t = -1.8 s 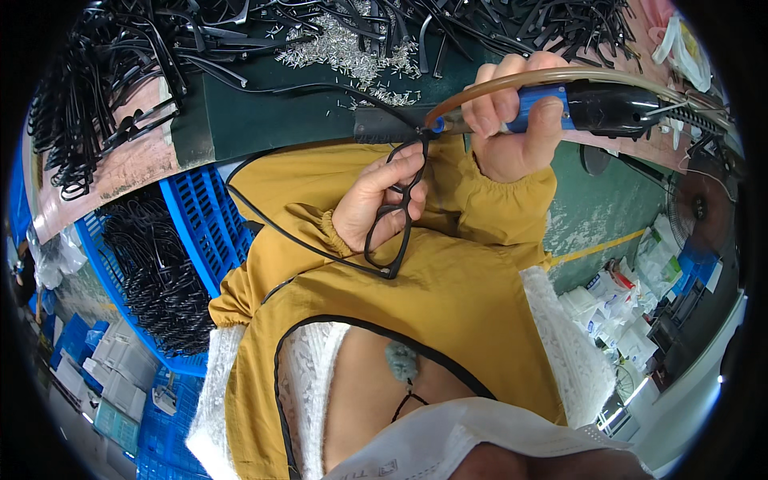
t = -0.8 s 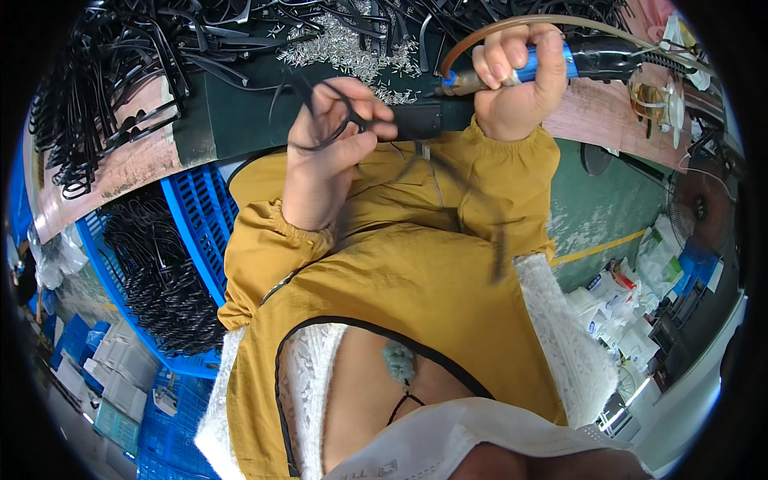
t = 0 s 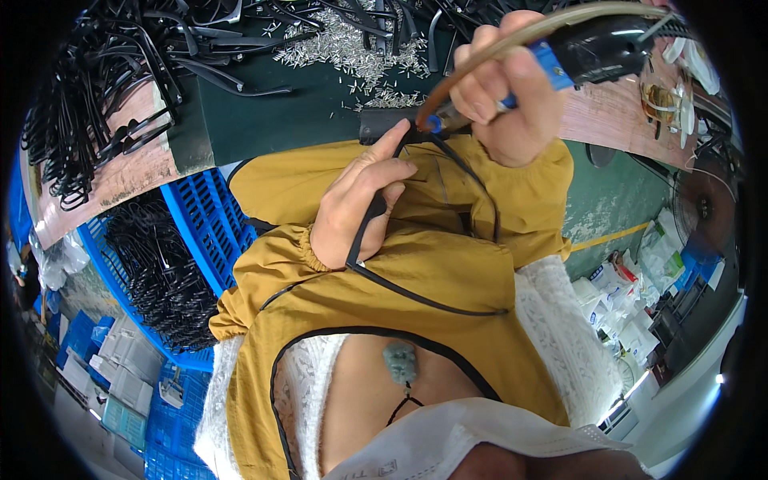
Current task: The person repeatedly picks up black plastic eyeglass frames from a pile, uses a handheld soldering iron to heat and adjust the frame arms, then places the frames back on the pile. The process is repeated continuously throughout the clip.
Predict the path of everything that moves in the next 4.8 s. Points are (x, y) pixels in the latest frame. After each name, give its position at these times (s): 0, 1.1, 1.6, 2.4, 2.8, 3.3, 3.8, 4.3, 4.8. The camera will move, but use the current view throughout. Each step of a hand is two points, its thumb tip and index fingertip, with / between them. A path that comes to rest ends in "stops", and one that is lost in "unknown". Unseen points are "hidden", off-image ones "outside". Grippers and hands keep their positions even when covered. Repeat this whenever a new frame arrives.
blue and black electric screwdriver: (552, 66) (592, 64) (540, 47) (594, 49) stops
black eyeglass frame: (377, 198) (396, 200) (387, 205) (107, 187) hidden hidden hidden hidden hidden
black eyeglass frame: hidden hidden hidden hidden hidden hidden hidden (224, 79) (307, 102)
left hand: (393, 186)/(406, 170) (403, 186)/(416, 170) (391, 182)/(406, 173) (114, 197)/(85, 202) (138, 102)/(141, 97) unknown
right hand: (525, 41)/(507, 31) (566, 38)/(552, 39) (490, 8)/(494, 5) (599, 27)/(566, 9) (516, 8)/outside (582, 15)/(589, 5) (556, 19)/(557, 5) (545, 1)/outside (543, 3)/outside

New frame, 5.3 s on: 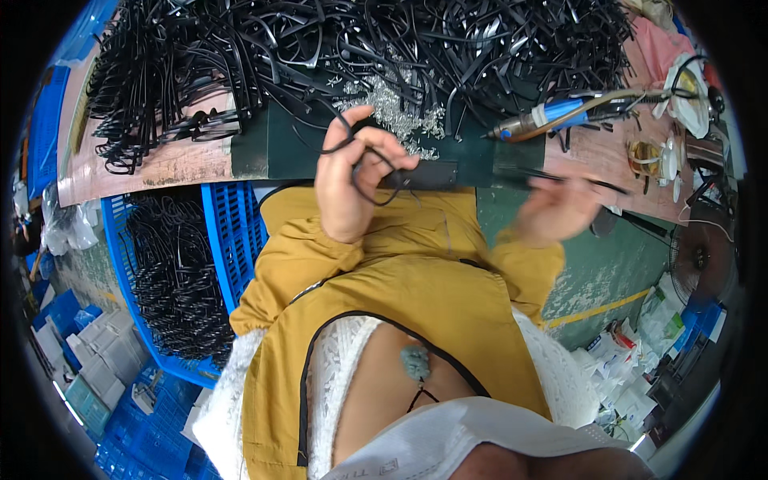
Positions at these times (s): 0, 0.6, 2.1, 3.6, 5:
blue and black electric screwdriver: (566, 114) (566, 114) (566, 114) (545, 136) (547, 126)
black eyeglass frame: (358, 146) (377, 219) (400, 227) (414, 242) (385, 216)
black eyeglass temple arm: (564, 181) (449, 154) (416, 286) (406, 246) (384, 222)
black eyeglass temple arm: hidden hidden (460, 150) (410, 159) (339, 123)
left hand: (358, 141)/(371, 112) (407, 227)/(381, 195) (411, 200)/(436, 198) (426, 202)/(436, 205) (368, 183)/(418, 174)
right hand: (570, 165)/(569, 163) (430, 159)/(430, 152) (432, 162)/(433, 158) (571, 135)/(535, 106) (561, 112)/(539, 105)

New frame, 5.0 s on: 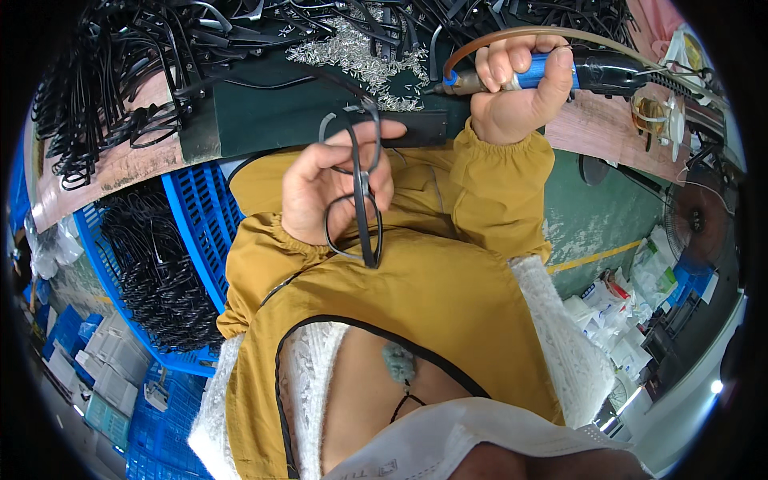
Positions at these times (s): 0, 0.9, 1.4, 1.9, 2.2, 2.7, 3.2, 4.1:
blue and black electric screwdriver: (558, 71) (544, 76) (527, 62) (528, 110) (580, 64) (588, 77) stops
black eyeglass frame: (361, 185) (396, 203) (381, 204) (385, 182) (125, 262) hidden hidden hidden
black eyeglass temple arm: (360, 192) (451, 290) (442, 293) (447, 249) (96, 228) hidden hidden hidden
black eyeglass temple arm: (294, 79) (457, 178) (450, 178) (462, 174) (167, 190) hidden hidden hidden
left hand: (337, 148)/(398, 130) (387, 188)/(415, 151) (382, 183)/(405, 157) (382, 169)/(397, 150) (135, 237)/(121, 232) (146, 100)/(154, 90) outside (349, 90)/(361, 83)
right hand: (574, 55)/(547, 46) (540, 46)/(504, 24) (513, 26)/(489, 36) (557, 91)/(508, 69) (591, 47)/(569, 29) (523, 23)/(540, 10) (545, 12)/(548, 9) (487, 137)/(479, 136)

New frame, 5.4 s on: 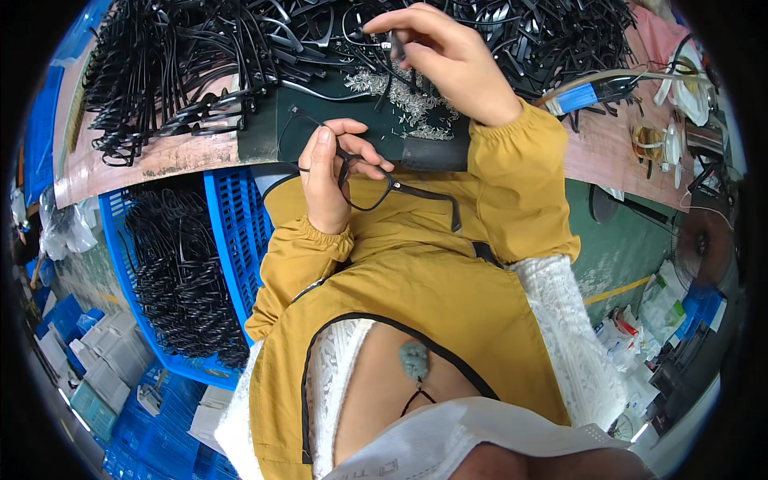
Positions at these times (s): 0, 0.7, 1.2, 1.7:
black eyeglass frame: (343, 157) (422, 210) (425, 211) (417, 195)
black eyeglass temple arm: (430, 196) (417, 235) (445, 258) (422, 195)
black eyeglass temple arm: (397, 46) (489, 135) (485, 135) (389, 102)
left hand: (321, 128)/(362, 128) (434, 187)/(460, 190) (437, 187)/(457, 183) (431, 162)/(446, 141)
right hand: (409, 43)/(382, 35) (460, 146)/(465, 135) (456, 142)/(460, 135) (550, 154)/(552, 142)

